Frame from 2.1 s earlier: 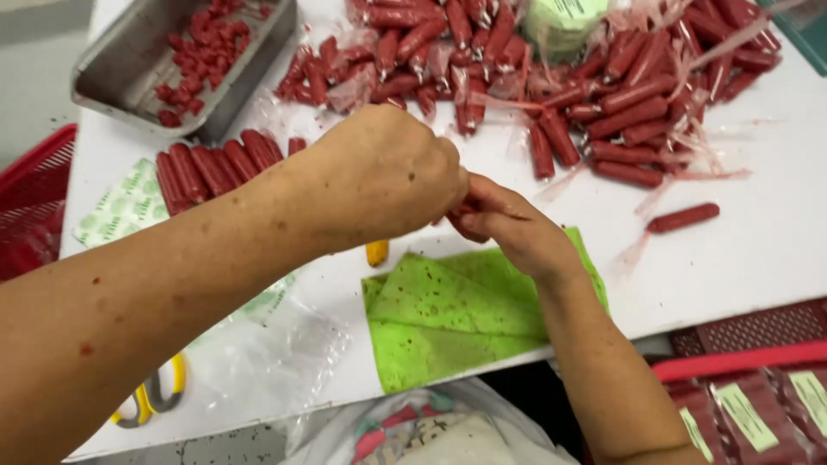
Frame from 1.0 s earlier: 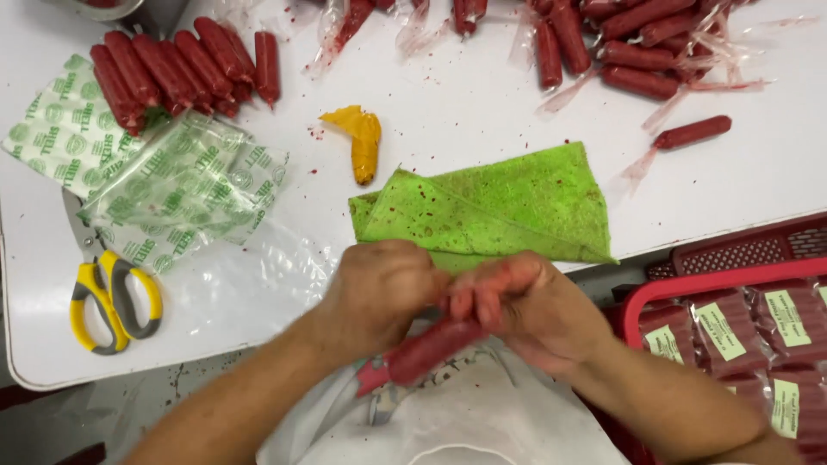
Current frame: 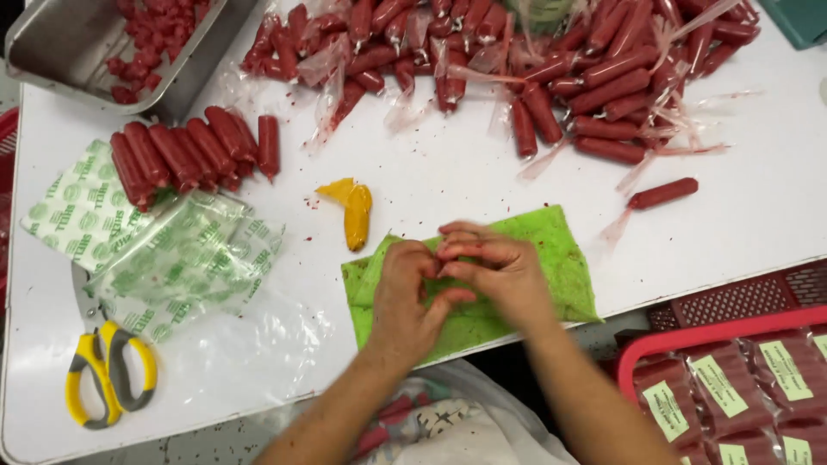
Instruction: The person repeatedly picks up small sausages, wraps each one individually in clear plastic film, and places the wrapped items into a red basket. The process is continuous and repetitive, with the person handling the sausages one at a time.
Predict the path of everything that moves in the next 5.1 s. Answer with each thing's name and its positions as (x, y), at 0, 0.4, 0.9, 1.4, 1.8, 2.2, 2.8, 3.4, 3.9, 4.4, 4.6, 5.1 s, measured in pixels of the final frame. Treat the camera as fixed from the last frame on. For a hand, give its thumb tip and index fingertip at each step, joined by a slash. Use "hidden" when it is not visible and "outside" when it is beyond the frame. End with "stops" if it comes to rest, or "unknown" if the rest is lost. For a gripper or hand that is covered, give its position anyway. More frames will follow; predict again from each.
red sausage in clear film: (437, 265) (461, 254) (571, 68) stops
red sausage in clear film: hidden hidden hidden (445, 186) (469, 251) (434, 257) (437, 296) (434, 390) (457, 246) (466, 285) (497, 281) (475, 295)
left hand: (463, 283)/(428, 267) (454, 239)/(456, 241) (410, 108)/(420, 101) (459, 78)/(467, 84) (450, 104)/(475, 68) (501, 164)/(515, 165) (343, 333)/(365, 350) (436, 353)/(445, 351) (443, 256)/(441, 252) (470, 293)/(456, 280) (481, 306)/(451, 251) (440, 260)/(456, 254)
right hand: (444, 270)/(443, 258) (441, 245)/(446, 249) (617, 69)/(636, 20) (451, 122)/(436, 126) (502, 181)/(500, 196) (474, 230)/(461, 230) (417, 358)/(417, 344) (465, 354)/(469, 349) (467, 252)/(461, 252) (493, 295)/(462, 274) (470, 279)/(484, 264) (474, 273)/(459, 275)

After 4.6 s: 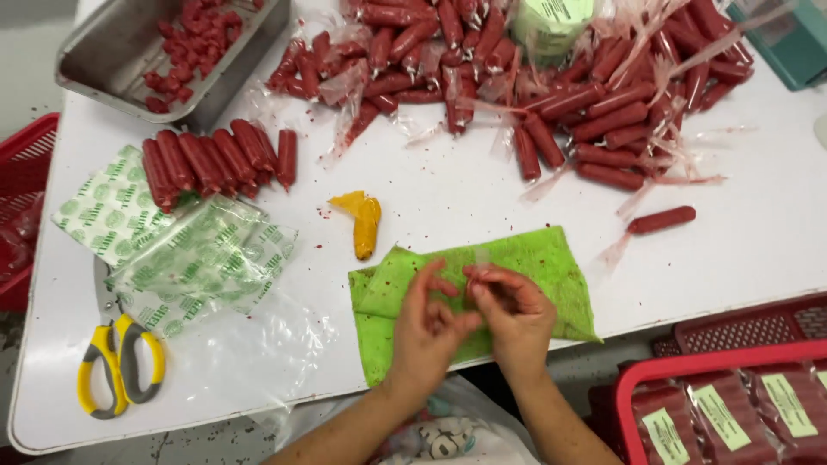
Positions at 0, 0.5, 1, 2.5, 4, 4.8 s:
red sausage in clear film: (498, 294) (476, 316) (657, 104) stops
plump red sausage in clear film: hidden hidden hidden (462, 421) (526, 286) (741, 163)
left hand: (481, 317)/(454, 264) (444, 273)/(460, 267) (406, 33)/(396, 35) (448, 402)/(439, 403) (407, 123)/(420, 132) (438, 252)/(431, 208)
right hand: (472, 291)/(485, 277) (476, 285)/(462, 287) (544, 175)/(536, 159) (511, 421)/(501, 433) (513, 231)/(504, 230) (494, 178)/(459, 190)

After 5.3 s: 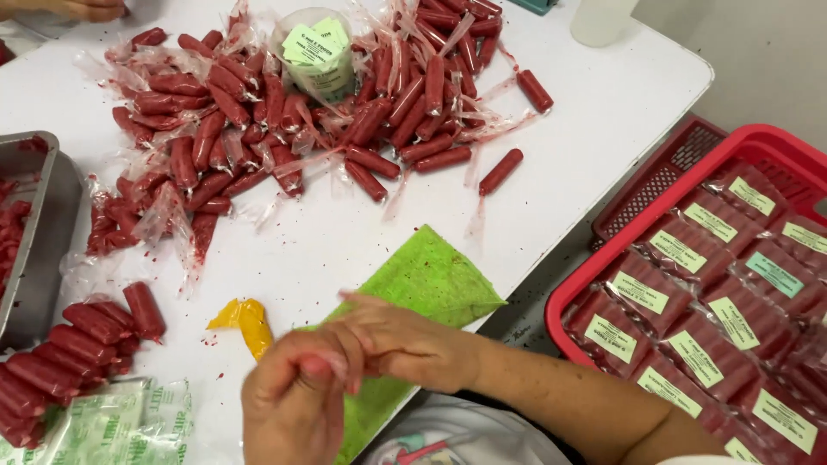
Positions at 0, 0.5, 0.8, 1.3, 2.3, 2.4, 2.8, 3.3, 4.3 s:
plump red sausage in clear film: (534, 90) (534, 90) (534, 90) (534, 90) (534, 90) (534, 90) (536, 88) (432, 143) (320, 412)
red sausage in clear film: (339, 362) (371, 352) outside (373, 360) (394, 305) (465, 252) (491, 139) stops
left hand: (320, 358)/(345, 367) (363, 444)/(370, 429) (356, 425)/(366, 418) (332, 345)/(324, 351) (335, 237)/(356, 238) (326, 212)/(344, 206) (358, 296)/(364, 273) (334, 336)/(396, 333) (333, 363)/(346, 365)
right hand: (367, 355)/(372, 366) (369, 420)/(367, 414) (388, 425)/(384, 428) (347, 349)/(345, 354) (400, 280)/(387, 288) (440, 193)/(422, 197) (510, 72)/(523, 61) (441, 206)/(427, 213) (343, 360)/(336, 345)

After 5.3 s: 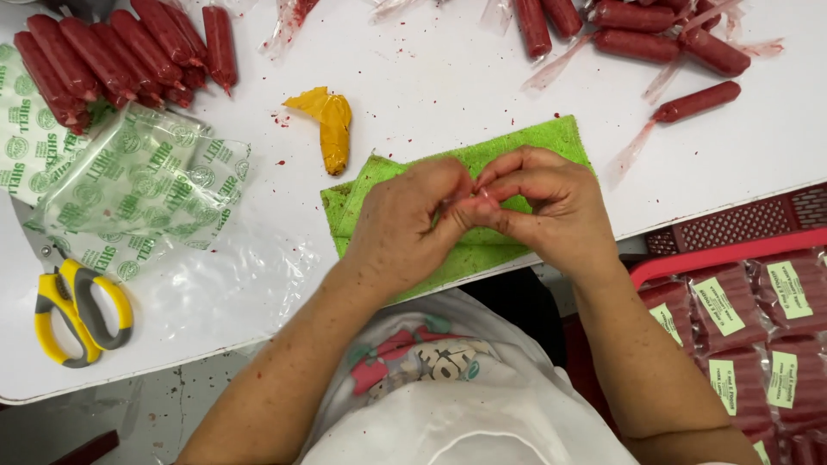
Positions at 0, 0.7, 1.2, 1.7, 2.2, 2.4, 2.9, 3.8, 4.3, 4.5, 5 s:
plump red sausage in clear film: (463, 207) (469, 204) (460, 210) (454, 212) (484, 217) (462, 225) (465, 229) (470, 235) (612, 32) outside outside
red sausage in clear film: hidden hidden hidden hidden hidden hidden hidden outside outside outside (439, 195)
left hand: (486, 200)/(465, 194) (480, 211)/(485, 194) (478, 210)/(474, 203) (463, 199)/(463, 198) (447, 223)/(445, 203) (455, 223)/(450, 209) (437, 249)/(430, 242) (479, 231)/(485, 237) outside outside (462, 132)/(467, 108)
right hand: (471, 219)/(481, 202) (489, 227)/(495, 212) (479, 220)/(483, 201) (471, 207)/(479, 192) (464, 203)/(473, 200) (460, 217)/(467, 214) (453, 255)/(451, 238) (462, 238)/(456, 228) outside (528, 97)/(503, 80) (428, 175)/(413, 182)

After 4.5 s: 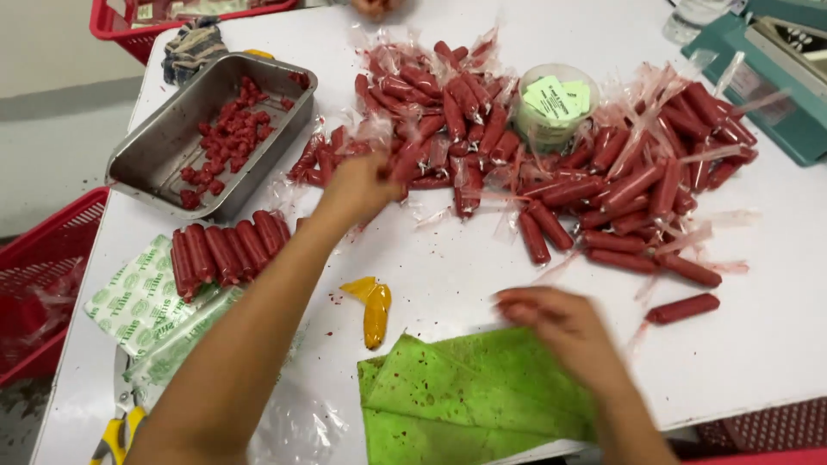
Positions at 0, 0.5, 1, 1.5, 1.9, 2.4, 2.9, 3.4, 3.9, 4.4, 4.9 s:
red sausage in clear film: (403, 168) (450, 383) (482, 430) outside (444, 361) (470, 400) (479, 370) (610, 196) (632, 195) stops
red sausage in clear film: hidden hidden hidden hidden hidden hidden hidden hidden (425, 139) (454, 355) (460, 429)
left hand: (396, 189)/(398, 184) (471, 329)/(476, 308) (350, 451)/(386, 426) outside (457, 419)/(465, 425) (477, 407)/(451, 390) (470, 367)/(490, 369) (468, 233)/(477, 213) (436, 162)/(422, 148) (465, 328)/(471, 308) (426, 332)/(428, 351)
right hand: (524, 299)/(505, 283) (446, 353)/(433, 356) (467, 431)/(469, 436) outside (466, 389)/(465, 392) (476, 410)/(461, 392) (481, 372)/(469, 345) (578, 200)/(575, 193) (497, 340)/(477, 325) (452, 345)/(440, 352) (462, 407)/(458, 419)

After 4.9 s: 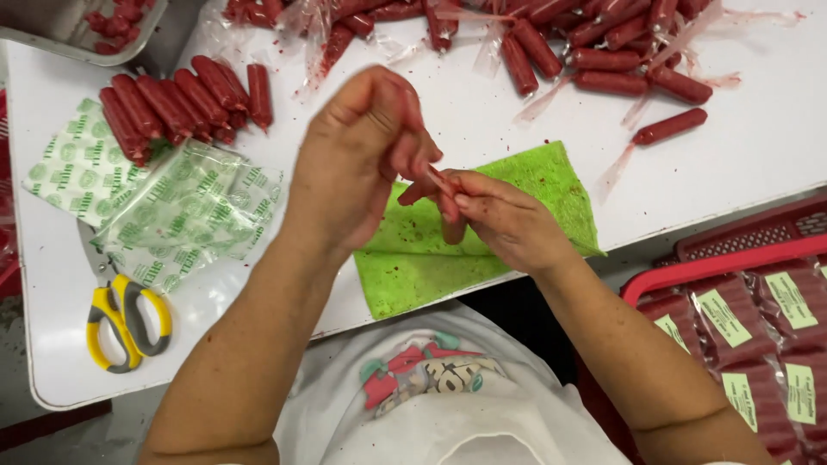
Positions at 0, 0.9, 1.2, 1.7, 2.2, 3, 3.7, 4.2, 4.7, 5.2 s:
red sausage in clear film: (451, 217) (456, 304) (430, 198) (472, 205) (490, 180) outside hidden hidden hidden hidden
red sausage in clear film: hidden hidden hidden hidden hidden outside (437, 189) (417, 208) (365, 227) (256, 251)
left hand: (408, 100)/(411, 125) (456, 278)/(460, 279) (469, 209)/(478, 225) (465, 235)/(461, 201) (467, 178)/(461, 152) outside (311, 165)/(324, 164) (425, 222)/(415, 207) (381, 265)/(377, 184) (286, 272)/(291, 185)
right hand: (452, 205)/(449, 223) (477, 278)/(478, 282) (476, 183)/(478, 185) (473, 218)/(463, 219) (466, 184)/(491, 165) outside (446, 168)/(438, 200) (484, 217)/(510, 128) (375, 233)/(378, 243) (257, 235)/(255, 223)

